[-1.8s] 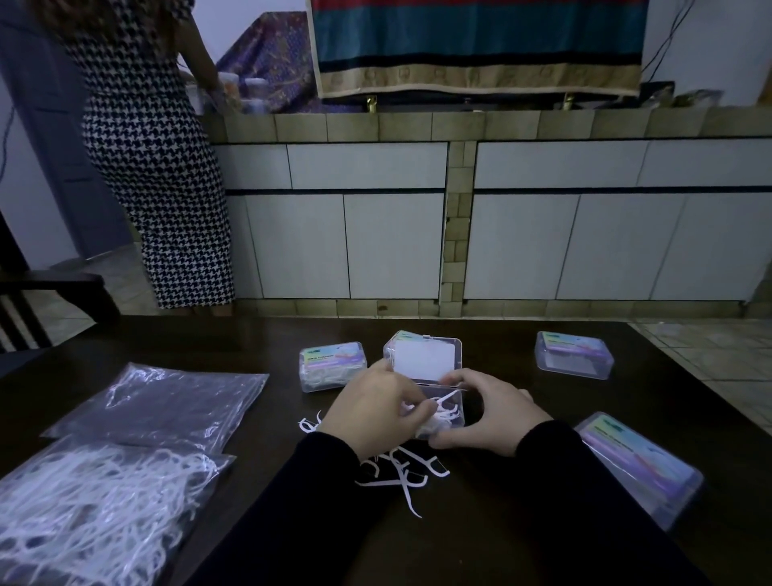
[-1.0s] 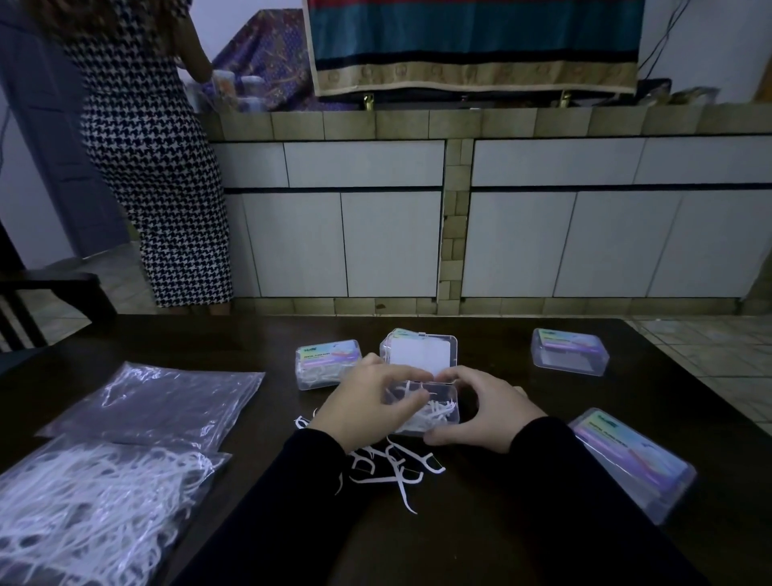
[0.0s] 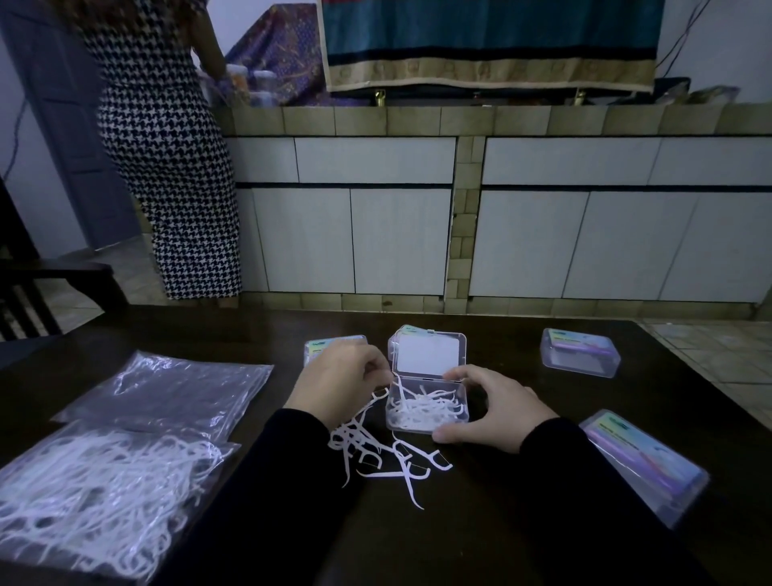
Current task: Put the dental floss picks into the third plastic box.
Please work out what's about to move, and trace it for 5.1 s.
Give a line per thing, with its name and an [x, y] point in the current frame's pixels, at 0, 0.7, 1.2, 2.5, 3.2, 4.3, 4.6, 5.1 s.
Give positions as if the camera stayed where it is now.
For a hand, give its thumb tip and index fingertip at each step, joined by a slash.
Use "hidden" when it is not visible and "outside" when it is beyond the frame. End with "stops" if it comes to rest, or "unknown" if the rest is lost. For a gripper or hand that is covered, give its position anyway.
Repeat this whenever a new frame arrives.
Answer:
bunch of white floss picks: [376, 452] [376, 452] [376, 452] [376, 452] [376, 452] [326, 451] [311, 449] [289, 486]
left hand: [390, 366]/[390, 371] [434, 377]/[440, 346] [435, 379]/[444, 368] [402, 362]/[415, 358] [417, 368]/[420, 360] [309, 432]/[342, 413] [314, 437]/[328, 422] [292, 460]/[293, 449]
right hand: [426, 424]/[441, 366] [426, 425]/[439, 366] [426, 426]/[439, 368] [426, 429]/[439, 369] [425, 428]/[438, 370] [357, 414]/[348, 390] [359, 421]/[353, 400] [317, 488]/[333, 435]

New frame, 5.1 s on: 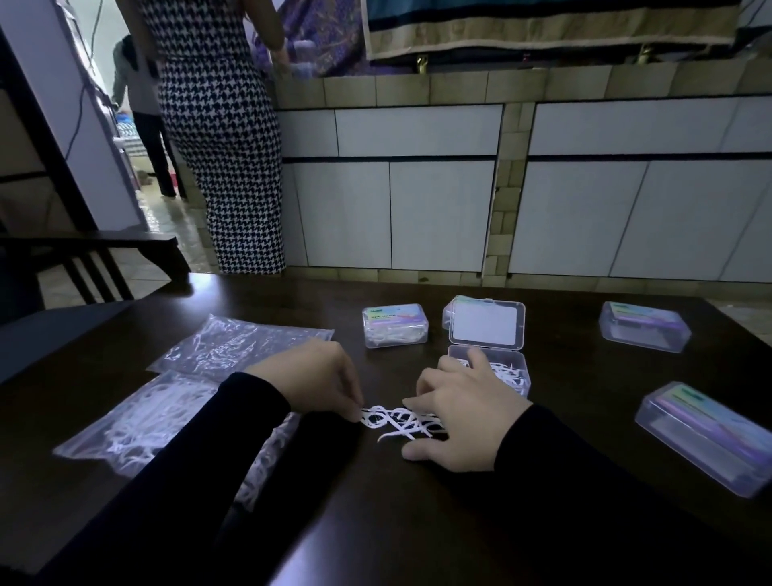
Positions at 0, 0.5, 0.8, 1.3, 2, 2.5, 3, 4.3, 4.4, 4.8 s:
bunch of white floss picks: [401, 422] [407, 429] [414, 424] [435, 403] [461, 367] [470, 356] [479, 362] [525, 372] stops
left hand: [361, 414]/[362, 405] [368, 428]/[388, 404] [381, 415]/[384, 405] [400, 409]/[392, 400] [411, 364]/[408, 357] [409, 355]/[406, 348] [408, 358]/[407, 349] [476, 327]/[476, 330] [492, 356]/[489, 354] [471, 365]/[466, 363]
right hand: [390, 439]/[397, 394] [429, 415]/[411, 397] [430, 414]/[442, 410] [457, 394]/[461, 391] [497, 348]/[492, 343] [503, 344]/[499, 333] [499, 339]/[496, 336] [489, 388]/[502, 337] stops

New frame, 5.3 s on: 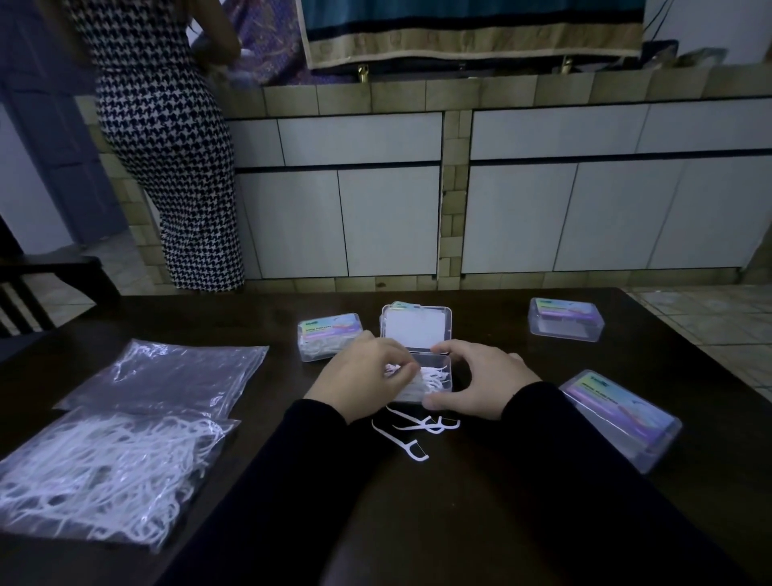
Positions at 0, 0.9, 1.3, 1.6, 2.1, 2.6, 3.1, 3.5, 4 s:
pair of white floss picks: hidden [352, 382] [355, 388] [359, 392] [348, 375] [357, 354] [382, 346] [430, 370] [434, 372]
few white floss picks: [415, 430] [400, 431] [390, 430] [381, 427] [373, 403] [410, 376] [426, 378] stops
left hand: [419, 360]/[423, 362] [362, 391]/[358, 357] [354, 389]/[343, 374] [338, 388]/[332, 397] [323, 389]/[323, 378] [342, 357]/[341, 362] [376, 346]/[376, 351] [417, 366]/[424, 367] [425, 363]/[432, 353]
right hand: [417, 395]/[432, 340] [411, 418]/[415, 411] [380, 439]/[398, 417] [389, 419]/[399, 421] [399, 397]/[389, 379] [409, 360]/[410, 358] [414, 388]/[432, 338] stops

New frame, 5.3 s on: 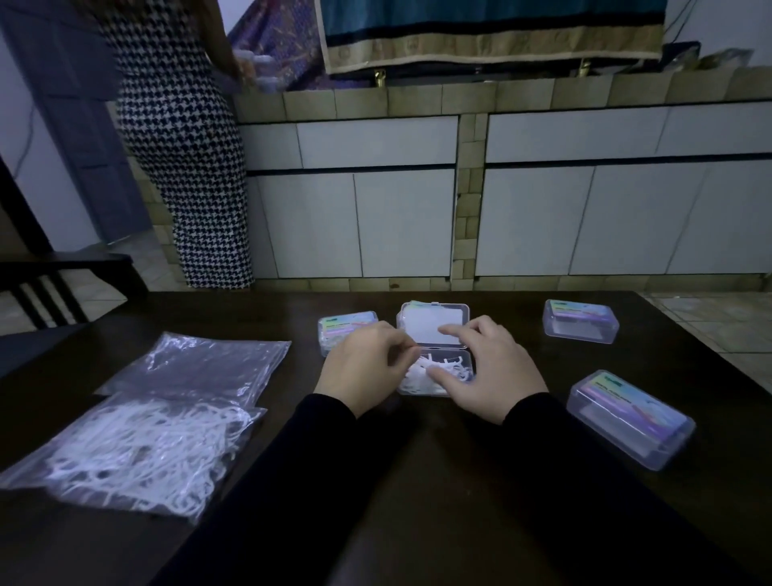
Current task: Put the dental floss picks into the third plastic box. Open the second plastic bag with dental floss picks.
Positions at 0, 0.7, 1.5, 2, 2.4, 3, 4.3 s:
clear plastic zip bag: [139, 452] [145, 460] [124, 412] [223, 392] [310, 398] [311, 407] [299, 406]
large pile of white floss picks: [147, 454] [160, 459] [158, 440] [233, 418] [313, 410] [313, 417] [300, 416]
left hand: [419, 344]/[417, 347] [127, 389]/[125, 396] [92, 324]/[118, 335] [285, 331]/[288, 338] [360, 347]/[357, 361] [350, 348]/[351, 365] [321, 337]/[320, 361]
right hand: [423, 365]/[436, 321] [213, 404]/[217, 402] [160, 378]/[167, 364] [301, 287]/[305, 322] [355, 328]/[357, 356] [349, 343]/[339, 352] [352, 333]/[352, 360]

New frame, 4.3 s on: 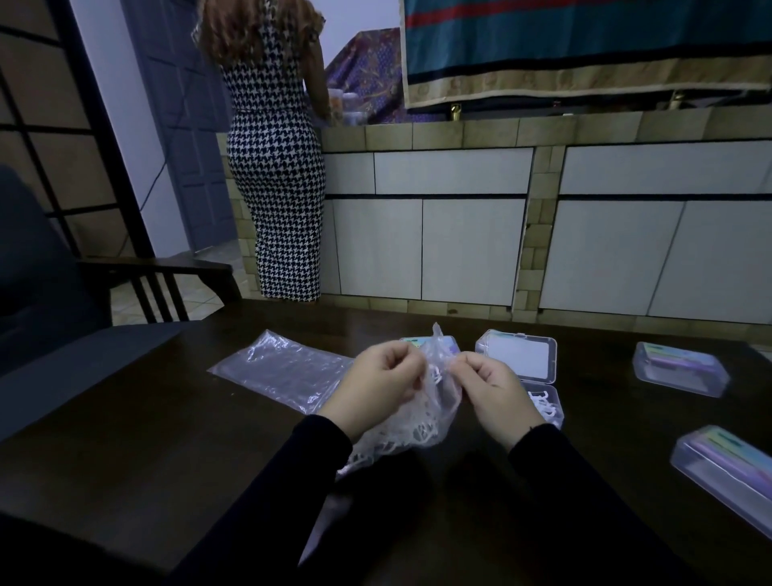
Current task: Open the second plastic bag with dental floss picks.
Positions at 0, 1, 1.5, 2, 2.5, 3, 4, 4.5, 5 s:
clear plastic zip bag: [408, 420] [384, 432] [394, 431] [335, 390] [289, 368] [285, 381] [281, 389] stops
large pile of white floss picks: [401, 430] [376, 435] [386, 435] [333, 393] [291, 373] [295, 394] [288, 403] [295, 409] [325, 411]
left hand: [421, 357]/[422, 380] [383, 352]/[367, 384] [327, 401]/[310, 424] [269, 320]/[270, 329] [235, 288]/[233, 293] [225, 305]/[227, 311] [244, 330]/[236, 324] [238, 329]/[231, 336] [224, 325]/[223, 328]
right hand: [446, 356]/[442, 383] [447, 376]/[465, 404] [459, 373]/[453, 387] [413, 394]/[412, 393] [357, 405]/[364, 407] [346, 394]/[341, 390] [311, 409]/[326, 394] [312, 410]/[325, 393] [363, 411]/[359, 392]

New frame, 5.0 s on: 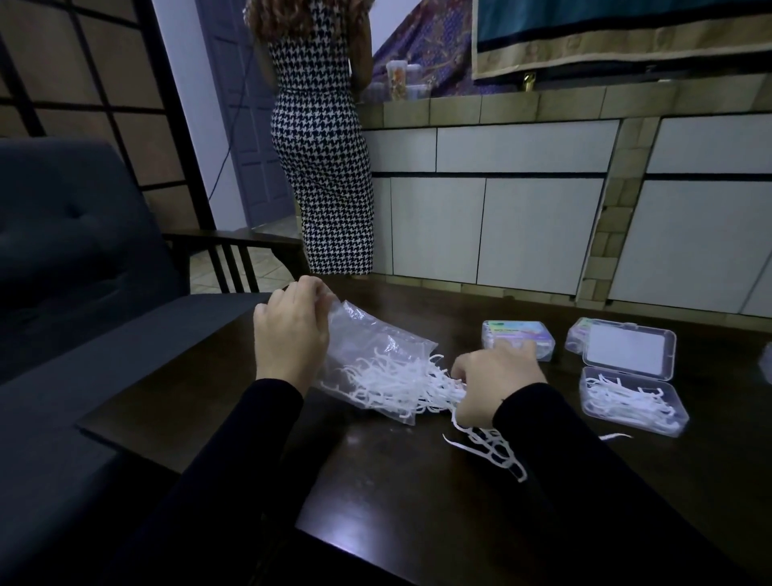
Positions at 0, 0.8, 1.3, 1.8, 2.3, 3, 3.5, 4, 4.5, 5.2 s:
clear plastic zip bag: [374, 360] [375, 360] [374, 359] [370, 355] [368, 353] [370, 357] [370, 358] [364, 331] [378, 314] [406, 331]
large pile of white floss picks: [416, 389] [405, 392] [410, 396] [507, 402] [524, 405] [521, 408] [526, 419] [526, 412] [483, 426] [483, 426]
left hand: [322, 296]/[321, 299] [326, 294]/[325, 297] [328, 290]/[327, 294] [330, 290]/[327, 290] [322, 290]/[319, 287] [327, 292]/[325, 291] [322, 296]/[322, 292] [302, 282]/[302, 276] [314, 271]/[312, 271] [344, 303]/[358, 308]
right hand: [457, 393]/[450, 373] [406, 383]/[410, 379] [406, 388]/[412, 383] [385, 380]/[375, 375] [409, 391]/[408, 372] [384, 389]/[402, 396] [423, 371]/[417, 353] [434, 381]/[441, 382] [422, 348]/[441, 322] [478, 289]/[471, 303]

